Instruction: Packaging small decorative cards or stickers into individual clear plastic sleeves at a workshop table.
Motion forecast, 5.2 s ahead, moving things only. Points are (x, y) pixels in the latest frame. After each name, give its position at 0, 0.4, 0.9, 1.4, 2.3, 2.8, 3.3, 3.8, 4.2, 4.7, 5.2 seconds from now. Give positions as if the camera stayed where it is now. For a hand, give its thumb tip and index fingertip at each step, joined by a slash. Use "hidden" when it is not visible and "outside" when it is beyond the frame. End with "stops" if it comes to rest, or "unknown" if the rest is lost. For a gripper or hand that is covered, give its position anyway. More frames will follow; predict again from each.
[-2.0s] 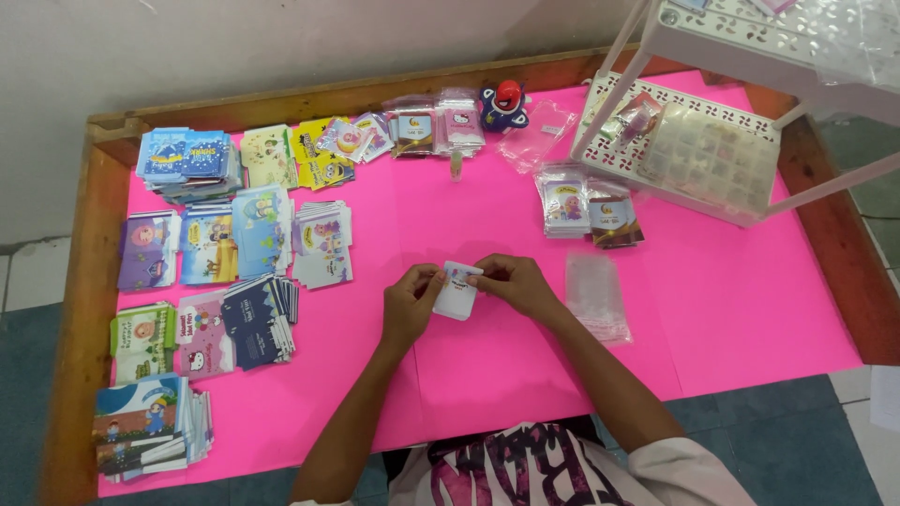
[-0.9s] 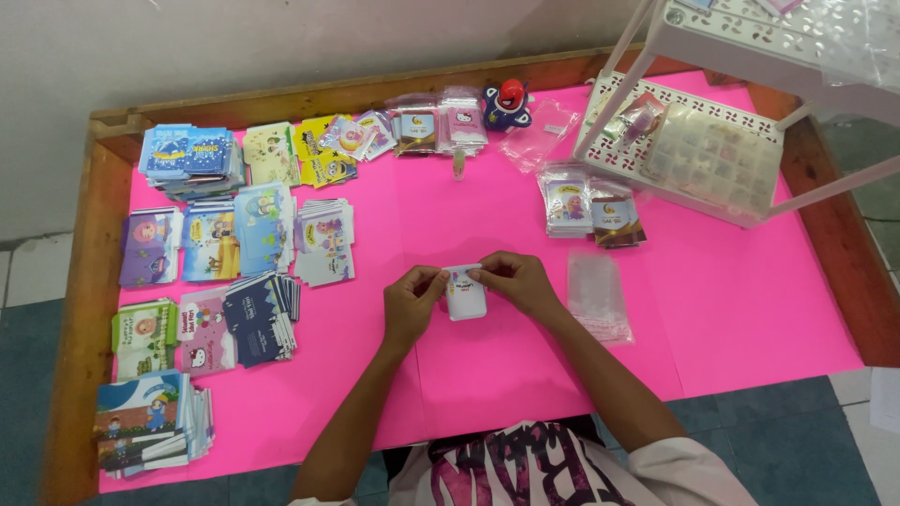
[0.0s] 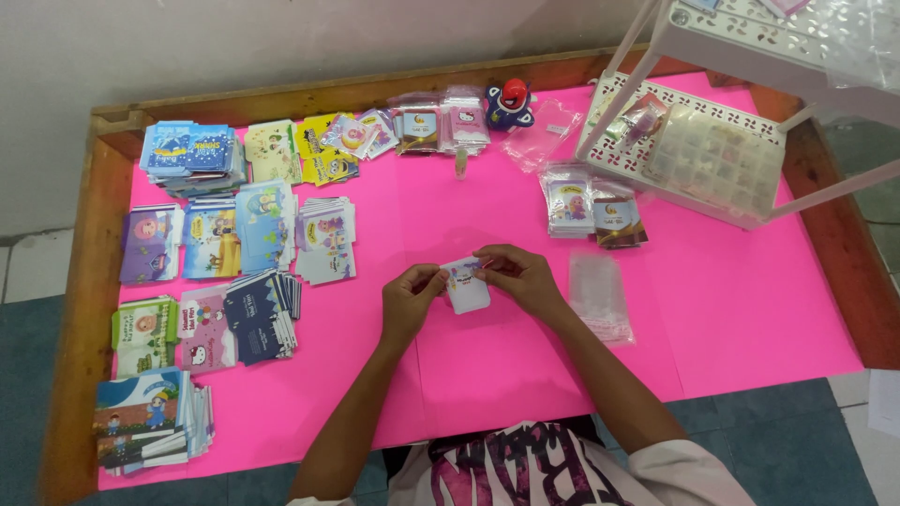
small lilac cartoon card: (467, 285) (470, 283) (472, 288) (479, 304) (484, 288) (487, 290) (481, 290) (464, 285) (453, 275) (464, 267) (465, 267)
left hand: (446, 273)/(444, 271) (454, 278)/(447, 275) (462, 281)/(458, 279) (466, 294)/(468, 291) (467, 297)/(463, 300) (465, 290)/(462, 284) (460, 293)/(458, 295) (446, 278)/(445, 289) (427, 269)/(431, 287) (453, 278)/(447, 283) (452, 281)/(452, 288)
right hand: (475, 276)/(477, 253) (475, 273)/(475, 248) (470, 261)/(472, 251) (465, 280)/(465, 277) (480, 257)/(480, 261) (485, 257)/(485, 260) (487, 254)/(486, 260) (473, 283)/(468, 259) (473, 277)/(470, 271) (469, 271)/(472, 274) (471, 266)/(477, 261)

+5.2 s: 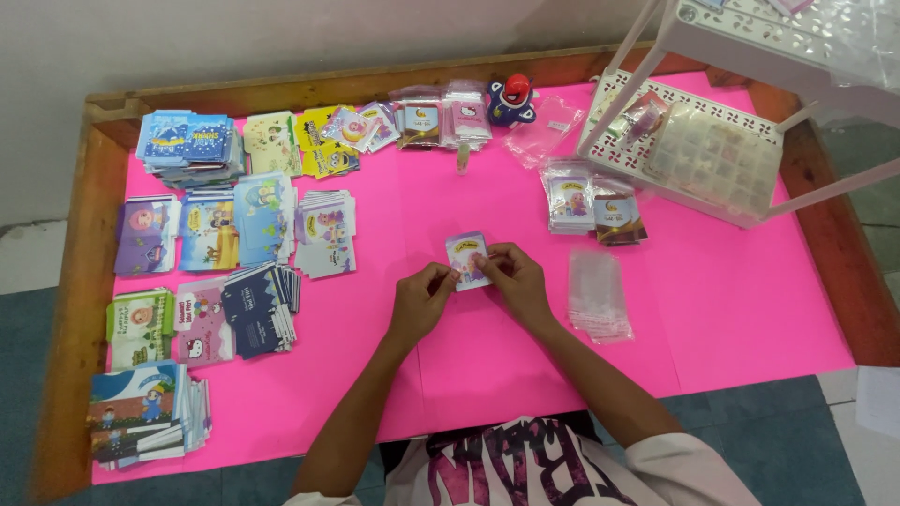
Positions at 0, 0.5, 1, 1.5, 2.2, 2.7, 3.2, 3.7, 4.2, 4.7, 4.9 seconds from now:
small lilac cartoon card: (468, 261) (471, 268) (471, 268) (471, 269) (468, 271) (464, 288) (474, 282) (468, 266) (454, 272) (453, 268) (451, 262)
clear plastic sleeve: hidden hidden (587, 289) (538, 274) (417, 243) (413, 240) (413, 242) (414, 246) (417, 235) (429, 234) (421, 241)
left hand: (454, 275)/(455, 282) (461, 279)/(450, 262) (460, 279)/(454, 265) (477, 292)/(472, 279) (441, 267)/(432, 267) (432, 257)/(423, 264) (427, 254)/(421, 260) (429, 256)/(422, 262) (432, 258)/(428, 255) (436, 262)/(432, 256) (429, 258)/(425, 252)
right hand: (474, 260)/(480, 256) (557, 250)/(566, 245) (582, 277)/(584, 273) (535, 270)/(536, 267) (466, 269)/(465, 241) (467, 275)/(465, 247) (475, 286)/(479, 270) (465, 262)/(490, 258) (450, 267)/(468, 261) (458, 258)/(465, 254) (455, 262)/(464, 249)

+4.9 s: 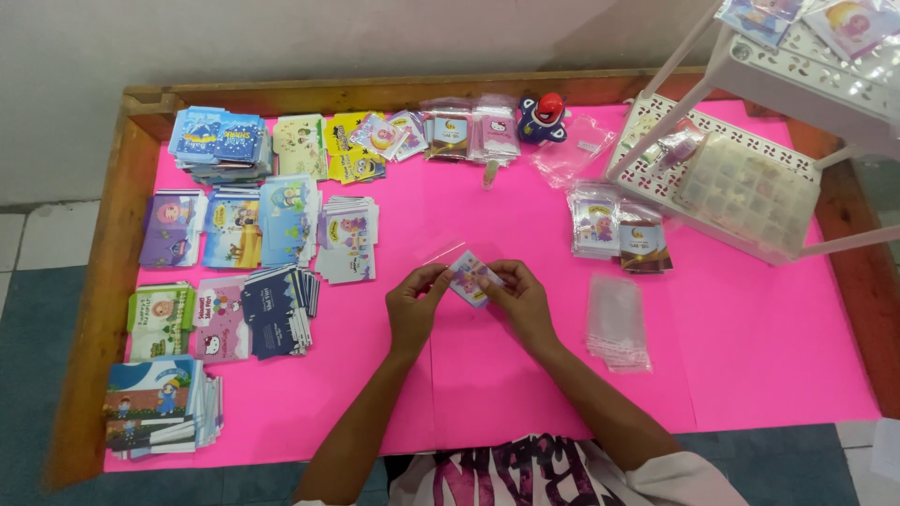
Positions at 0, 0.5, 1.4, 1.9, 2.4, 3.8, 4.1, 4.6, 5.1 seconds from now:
small lilac cartoon card: (472, 280) (461, 266) (466, 265) (469, 268) (454, 260) (470, 269) (495, 271) (607, 226) (597, 226)
clear plastic sleeve: (444, 256) (460, 264) (466, 265) (471, 270) (460, 251) (467, 265) (488, 263) (605, 221) (596, 221)
left hand: (451, 274)/(447, 268) (461, 281)/(456, 278) (465, 287)/(456, 267) (446, 279)/(441, 266) (452, 282)/(440, 265) (460, 284)/(445, 262) (478, 296)/(463, 265) (470, 293)/(470, 273) (472, 291)/(471, 277)
right hand: (478, 280)/(487, 267) (477, 286)/(483, 278) (475, 280)/(477, 280) (480, 277)/(488, 274) (501, 264)/(490, 255) (485, 282)/(489, 275) (515, 284)/(520, 268) (623, 240)/(638, 232) (590, 246)/(592, 234)

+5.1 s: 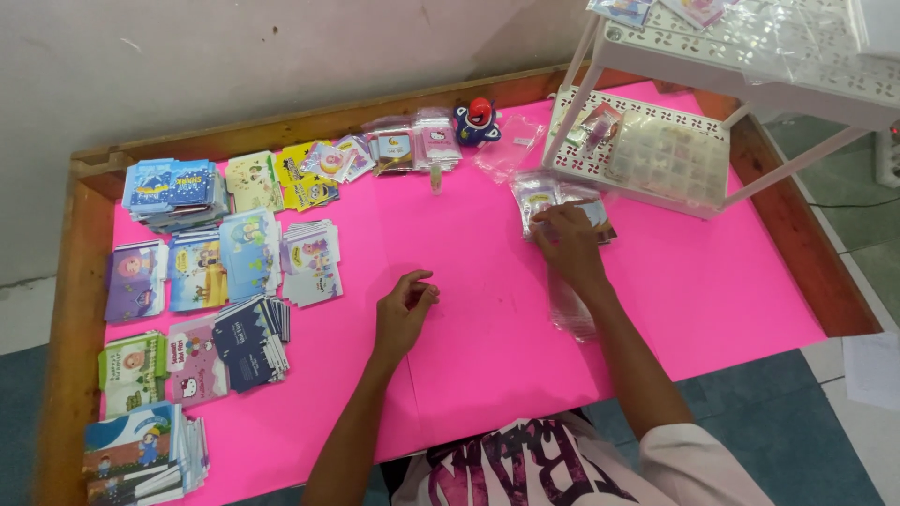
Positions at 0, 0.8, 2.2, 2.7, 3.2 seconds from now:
lilac cartoon card with flaps: (311, 267) (311, 267) (305, 255) (309, 250) (385, 253)
left hand: (433, 288)/(431, 276) (432, 291)/(433, 280) (338, 274)/(321, 256) (332, 265)/(320, 256) (364, 275)/(364, 264)
right hand: (536, 229)/(536, 217) (534, 234)/(538, 224) (428, 321)/(420, 290) stops

